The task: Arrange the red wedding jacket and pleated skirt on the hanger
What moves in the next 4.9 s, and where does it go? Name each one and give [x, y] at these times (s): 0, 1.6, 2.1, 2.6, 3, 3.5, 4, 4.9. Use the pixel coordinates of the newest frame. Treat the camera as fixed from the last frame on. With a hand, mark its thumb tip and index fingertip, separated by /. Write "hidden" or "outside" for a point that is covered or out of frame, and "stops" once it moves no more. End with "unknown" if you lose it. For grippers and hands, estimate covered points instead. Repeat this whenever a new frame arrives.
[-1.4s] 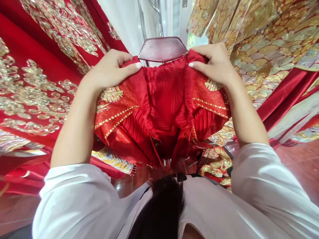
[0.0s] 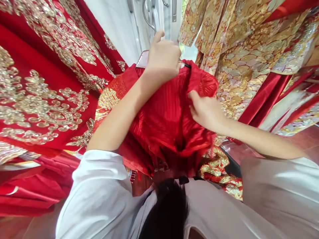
red pleated skirt: [164, 116] [163, 115] [163, 115] [166, 116] [166, 114] [163, 113] [164, 108] [167, 106]
dark red hanger: [150, 60] [158, 59] stops
right hand: [196, 104]/[192, 95] [182, 61]/[200, 66] [198, 72]/[196, 76] [203, 76]/[202, 83] [191, 119]/[198, 110] [171, 123]/[168, 115] [186, 130]/[183, 122] [171, 152]/[172, 154]

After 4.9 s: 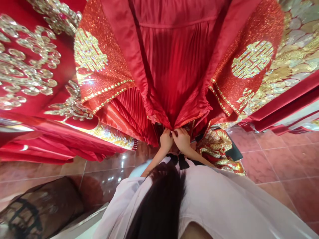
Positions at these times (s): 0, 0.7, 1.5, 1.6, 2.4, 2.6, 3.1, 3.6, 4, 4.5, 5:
red pleated skirt: [174, 76] [173, 72] [171, 69] [172, 71] [172, 73] stops
left hand: [170, 133]/[173, 133] [171, 131]/[169, 131] [169, 122]/[170, 125] [169, 124]/[170, 127] [168, 126]/[170, 129] [165, 119]/[168, 117] [169, 120]/[173, 126] [165, 122]/[166, 118] [168, 114]/[164, 115] [165, 118]/[159, 115] [149, 116]/[145, 118]
right hand: [173, 132]/[173, 133] [173, 118]/[172, 123] [170, 105]/[167, 112] [167, 106]/[164, 113] [170, 123]/[172, 128] [170, 127]/[172, 131] [170, 113]/[171, 120] [168, 119]/[166, 122] [167, 123]/[167, 128] [166, 126]/[166, 128] [166, 127]/[166, 130]

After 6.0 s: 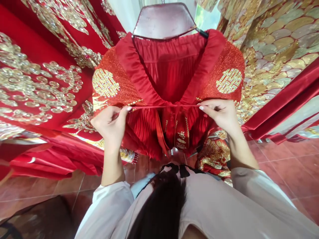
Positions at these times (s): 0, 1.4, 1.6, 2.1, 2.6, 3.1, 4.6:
red pleated skirt: [169, 96] [169, 103] [168, 103] [168, 106] [171, 108] [171, 102] [167, 103]
left hand: [132, 106]/[126, 117] [148, 88]/[131, 89] [139, 90]/[128, 94] [156, 80]/[156, 84] [164, 93]/[164, 97] [154, 94]/[155, 95] [130, 56]/[128, 45]
right hand: [198, 108]/[195, 108] [194, 85]/[193, 85] [198, 88]/[195, 87] [172, 84]/[165, 84] [169, 90]/[161, 84] [181, 85]/[178, 85] [200, 60]/[198, 63]

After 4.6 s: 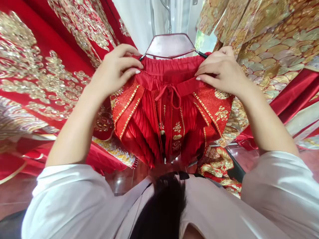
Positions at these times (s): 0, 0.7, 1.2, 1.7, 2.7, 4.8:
red pleated skirt: [169, 110] [171, 110] [171, 111] [174, 109] [198, 99] [198, 99]
red gold-embroidered wedding jacket: [217, 167] [217, 167] [217, 167] [217, 167] [214, 164] [142, 122]
left hand: [142, 70]/[141, 61] [131, 59]/[125, 77] [131, 73]/[124, 73] [134, 73]/[129, 60] [207, 163]/[205, 162] [141, 46]/[134, 54]
right hand: [199, 74]/[197, 77] [220, 56]/[220, 59] [221, 59]/[227, 70] [216, 59]/[215, 71] [213, 149]/[213, 142] [151, 80]/[155, 87]

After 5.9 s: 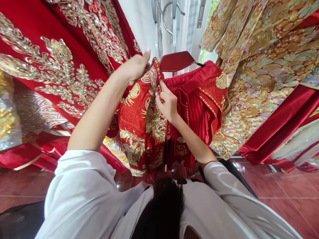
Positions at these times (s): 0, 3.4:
red gold-embroidered wedding jacket: [142, 123] [144, 111]
dark red hanger: [176, 62] [169, 61]
left hand: [146, 55]/[145, 75] [205, 52]/[206, 52]
right hand: [157, 94]/[154, 101] [224, 55]/[231, 59]

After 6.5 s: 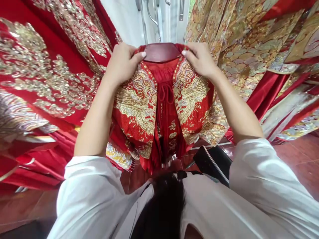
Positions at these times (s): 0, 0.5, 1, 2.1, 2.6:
red gold-embroidered wedding jacket: [162, 106] [163, 101] [164, 100] [160, 101] [173, 94]
left hand: [145, 55]/[139, 66] [127, 73]/[127, 84] [158, 113]/[142, 101] [154, 125]/[154, 118] [154, 127]/[155, 124]
right hand: [180, 54]/[181, 59] [202, 69]/[195, 63] [176, 114]/[184, 103] [218, 106]/[215, 101] [241, 124]/[240, 123]

